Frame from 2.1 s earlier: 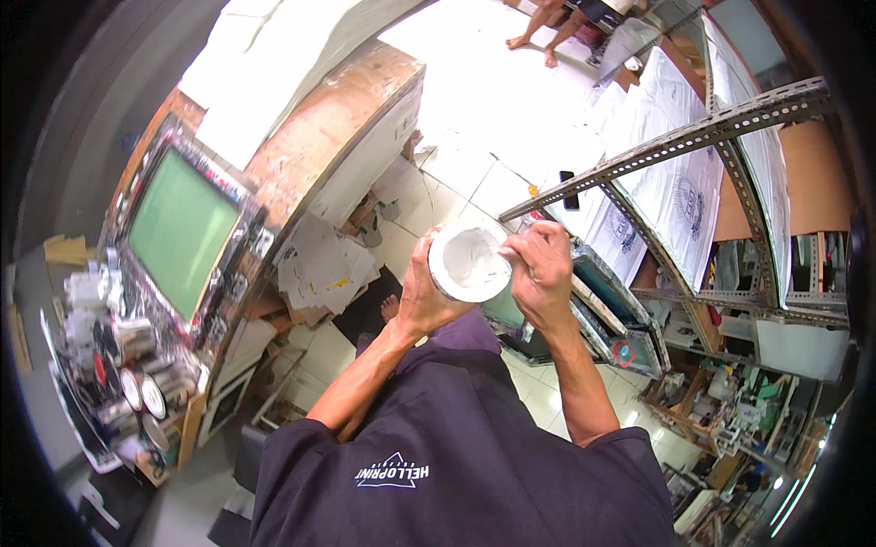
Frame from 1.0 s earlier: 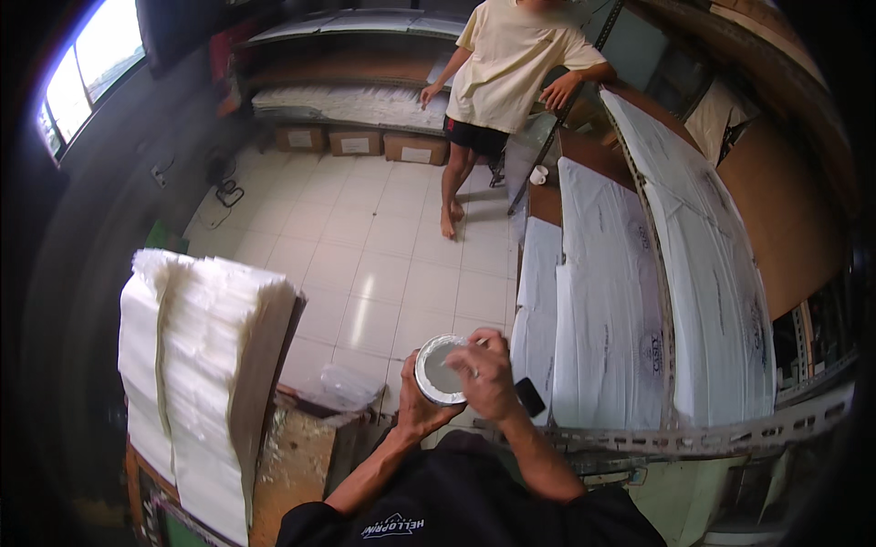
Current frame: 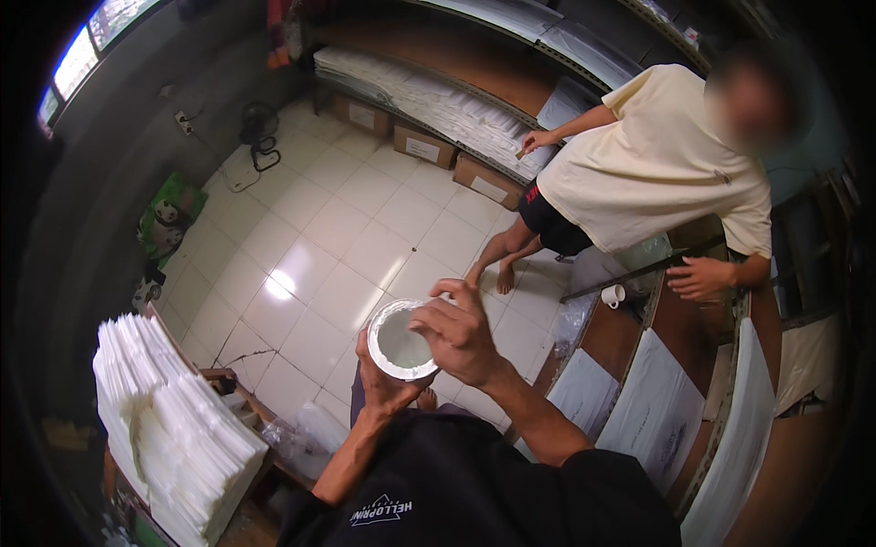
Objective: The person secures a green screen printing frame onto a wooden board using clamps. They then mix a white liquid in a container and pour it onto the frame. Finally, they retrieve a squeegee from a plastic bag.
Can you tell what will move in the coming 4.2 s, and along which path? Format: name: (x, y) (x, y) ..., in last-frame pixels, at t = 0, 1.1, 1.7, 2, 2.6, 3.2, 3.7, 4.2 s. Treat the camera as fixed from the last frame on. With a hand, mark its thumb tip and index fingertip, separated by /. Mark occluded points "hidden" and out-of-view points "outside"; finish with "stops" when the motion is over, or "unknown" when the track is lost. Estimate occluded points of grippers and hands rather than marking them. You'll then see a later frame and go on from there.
white ink can: (404, 341) (238, 136) (142, 168) (103, 211) (69, 313) (65, 417) (79, 466) (93, 499)
thin stirring stick: hidden (227, 107) (136, 155) (99, 196) (59, 313) (56, 418) hidden hidden
left hand: (432, 367)/(376, 327) (262, 138)/(219, 134) (160, 161)/(124, 180) (113, 199)/(93, 217) (71, 294)/(67, 328) (63, 403)/(66, 429) (75, 455)/(84, 478) (87, 491)/(97, 507)
right hand: (411, 331)/(412, 327) (233, 104)/(229, 102) (140, 152)/(135, 151) (101, 192)/(94, 196) (61, 304)/(58, 305) (56, 417)/(55, 419) unknown

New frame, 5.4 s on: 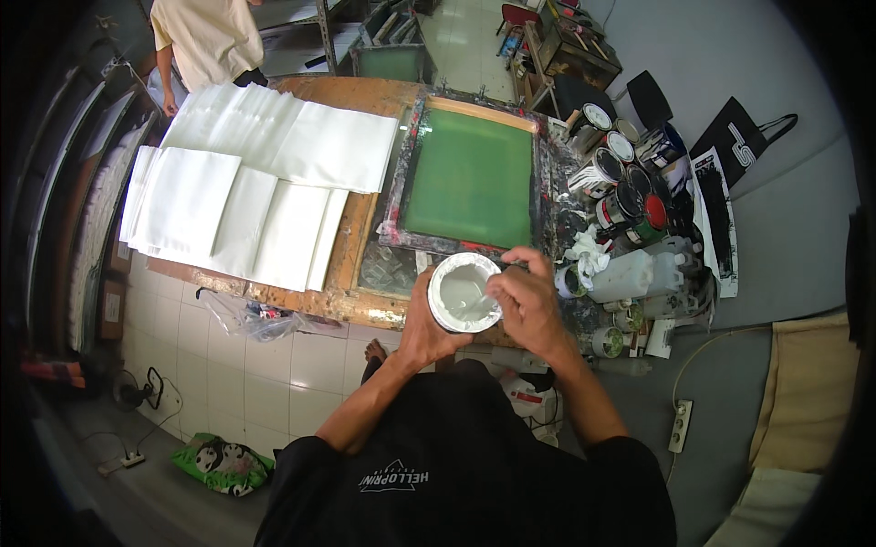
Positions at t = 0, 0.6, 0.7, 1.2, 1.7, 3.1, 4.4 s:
white ink can: (465, 293) (436, 288) (432, 285) (432, 273) (442, 253) (447, 240) (508, 104)
thin stirring stick: (480, 299) (451, 271) (438, 268) (451, 267) (458, 261) (458, 213) hidden
left hand: (477, 329)/(450, 268) (448, 322)/(432, 265) (446, 322)/(429, 257) (449, 308)/(427, 251) (461, 287)/(424, 229) (462, 275)/(426, 218) (387, 265)/(386, 273)
right hand: (490, 288)/(492, 287) (450, 285)/(451, 283) (450, 267)/(452, 266) (461, 265)/(463, 265) (468, 256)/(466, 253) (466, 212)/(466, 210) (500, 126)/(519, 79)

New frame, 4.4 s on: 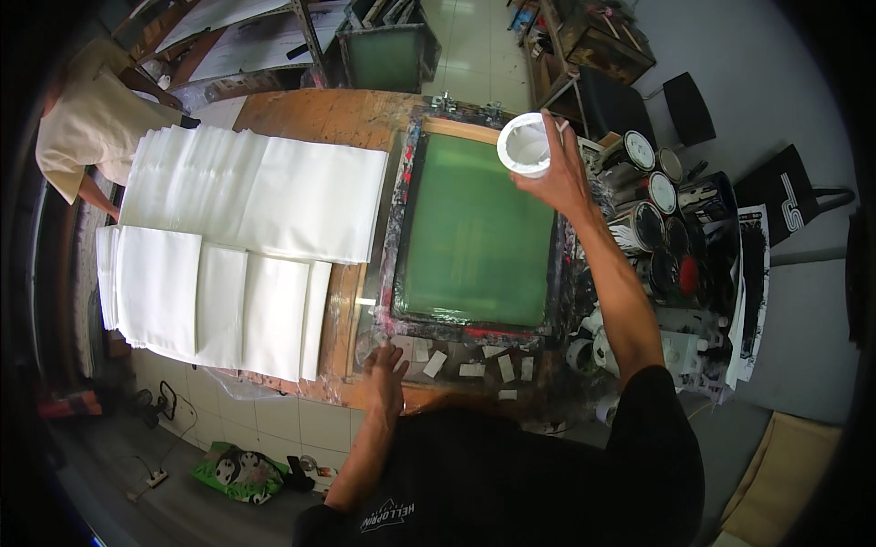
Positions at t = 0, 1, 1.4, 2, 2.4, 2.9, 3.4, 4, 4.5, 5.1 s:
white ink can: (528, 145) (524, 130) (523, 124) (525, 109) (520, 111) (521, 114) (508, 159) (609, 232) (617, 263) (615, 265)
left hand: (383, 342)/(383, 338) (385, 341)/(380, 334) (383, 341)/(381, 334) (383, 341)/(381, 333) (384, 340)/(379, 333) (384, 340)/(378, 334) (378, 340)/(374, 333) (356, 325)/(365, 325) (354, 315)/(360, 313) (359, 307)/(360, 304)
right hand: (516, 172)/(546, 110) (516, 157)/(497, 102) (517, 151)/(494, 95) (514, 135)/(495, 76) (508, 139)/(488, 79) (507, 142)/(492, 81) (503, 144)/(537, 118) (564, 233)/(627, 226) (580, 252)/(618, 258) (555, 372)/(564, 363)

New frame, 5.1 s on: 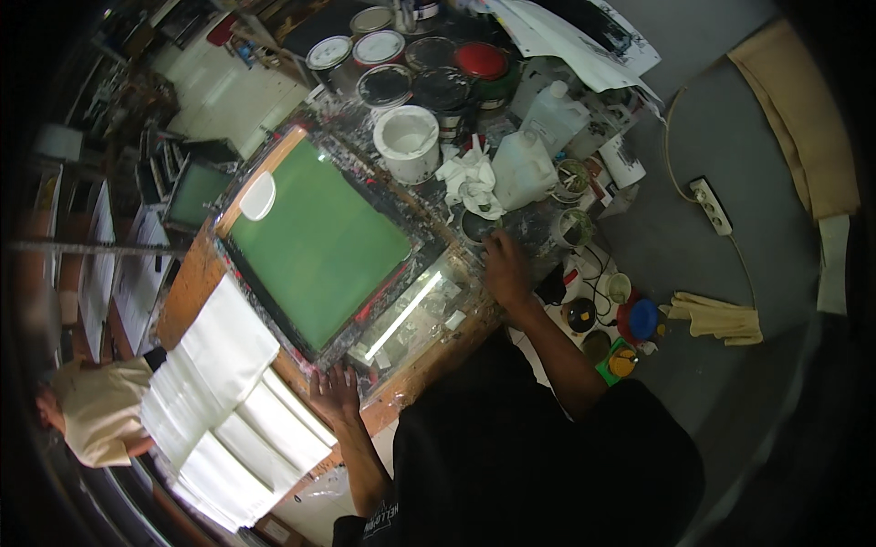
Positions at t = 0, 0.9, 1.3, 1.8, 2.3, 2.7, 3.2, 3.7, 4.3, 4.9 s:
wooden squeegee with orange blade: hidden hidden hidden (352, 391) (343, 374) (341, 383) (350, 394) (356, 392) (373, 419) (423, 445)
small dark ink-stained squeegee: hidden hidden hidden (367, 397) (367, 397) (367, 397) (363, 374) (377, 380) (345, 389) hidden
left hand: (312, 371)/(321, 365) (489, 397)/(474, 388) (519, 425)/(518, 418) (370, 395)/(351, 402) (332, 386)/(323, 392) (350, 396)/(351, 391) (360, 405)/(355, 402) (365, 401)/(354, 401) (384, 425)/(371, 434) (433, 459)/(412, 448)
right hand: (489, 257)/(486, 244) (482, 381)/(486, 379) (438, 354)/(438, 354) (348, 366)/(331, 366) (326, 356)/(321, 341) (329, 350)/(321, 338) (341, 345)/(328, 331) (367, 331)/(357, 325) (329, 356)/(325, 356) (444, 440)/(437, 450)

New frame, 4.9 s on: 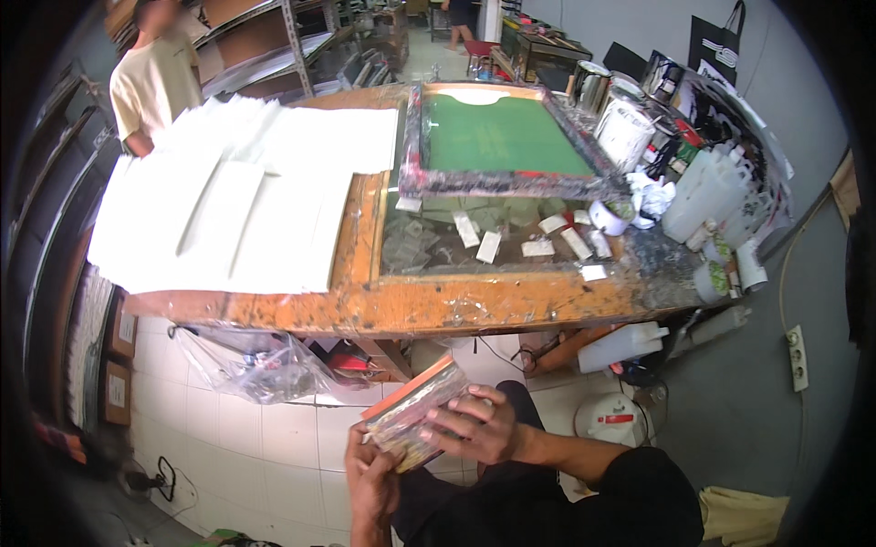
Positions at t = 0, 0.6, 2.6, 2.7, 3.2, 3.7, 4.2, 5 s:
wooden squeegee with orange blade: (418, 410) (508, 121) (594, 198) (601, 236) (504, 353) (385, 267) (339, 302) hidden
left hand: (395, 454)/(378, 418) (461, 488)/(449, 483) (490, 487)/(489, 492) (500, 489)/(498, 494) (457, 461)/(460, 455) (379, 427)/(359, 410) (399, 536)/(375, 501) (364, 397)/(345, 372)
right hand: (443, 437)/(427, 435) (523, 123)/(514, 103) (595, 152)/(575, 154) (613, 198)/(585, 196) (512, 357)/(520, 344) (400, 275)/(396, 256) (362, 291)/(362, 273) (420, 177)/(419, 180)

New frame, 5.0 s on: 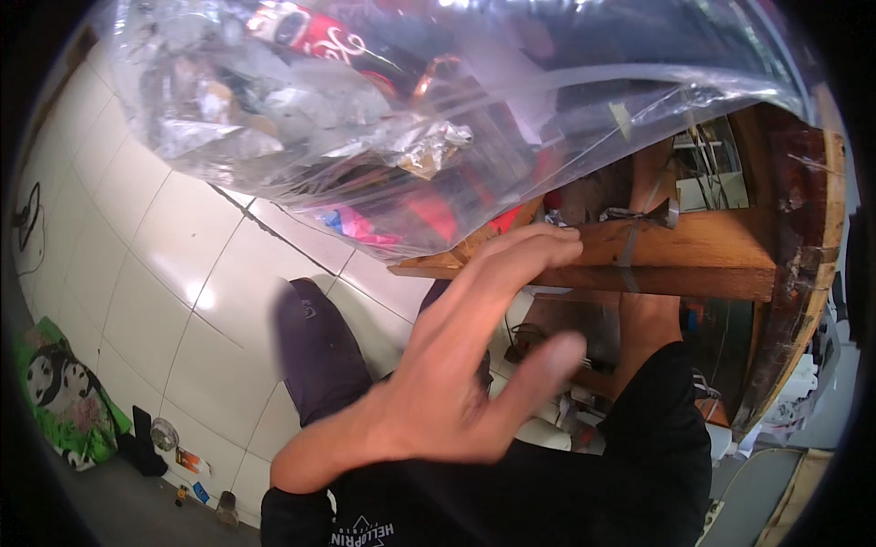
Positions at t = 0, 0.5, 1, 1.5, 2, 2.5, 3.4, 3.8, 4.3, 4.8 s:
wide grey squeegee with red blade: hidden hidden hidden hidden hidden (569, 109) (506, 175) (497, 177) (488, 160) (486, 148)
long dark squeegee: hidden hidden hidden hidden hidden hidden hidden hidden (577, 107) (536, 94)
left hand: (561, 366)/(562, 259) (532, 61)/(512, 36) (545, 41)/(534, 31) (587, 41)/(578, 35) (606, 32)/(604, 32) (547, 133)/(528, 89) (488, 107)/(478, 113) (470, 117)/(461, 112) (472, 104)/(434, 90) (485, 121)/(430, 98)
right hand: (661, 98)/(642, 95) (651, 52)/(631, 49) (650, 65)/(628, 59) (657, 99)/(634, 89) (653, 115)/(625, 102) (620, 146)/(582, 132) (625, 64)/(590, 63) (644, 68)/(612, 65) (636, 122)/(607, 116) (576, 118)/(560, 125)

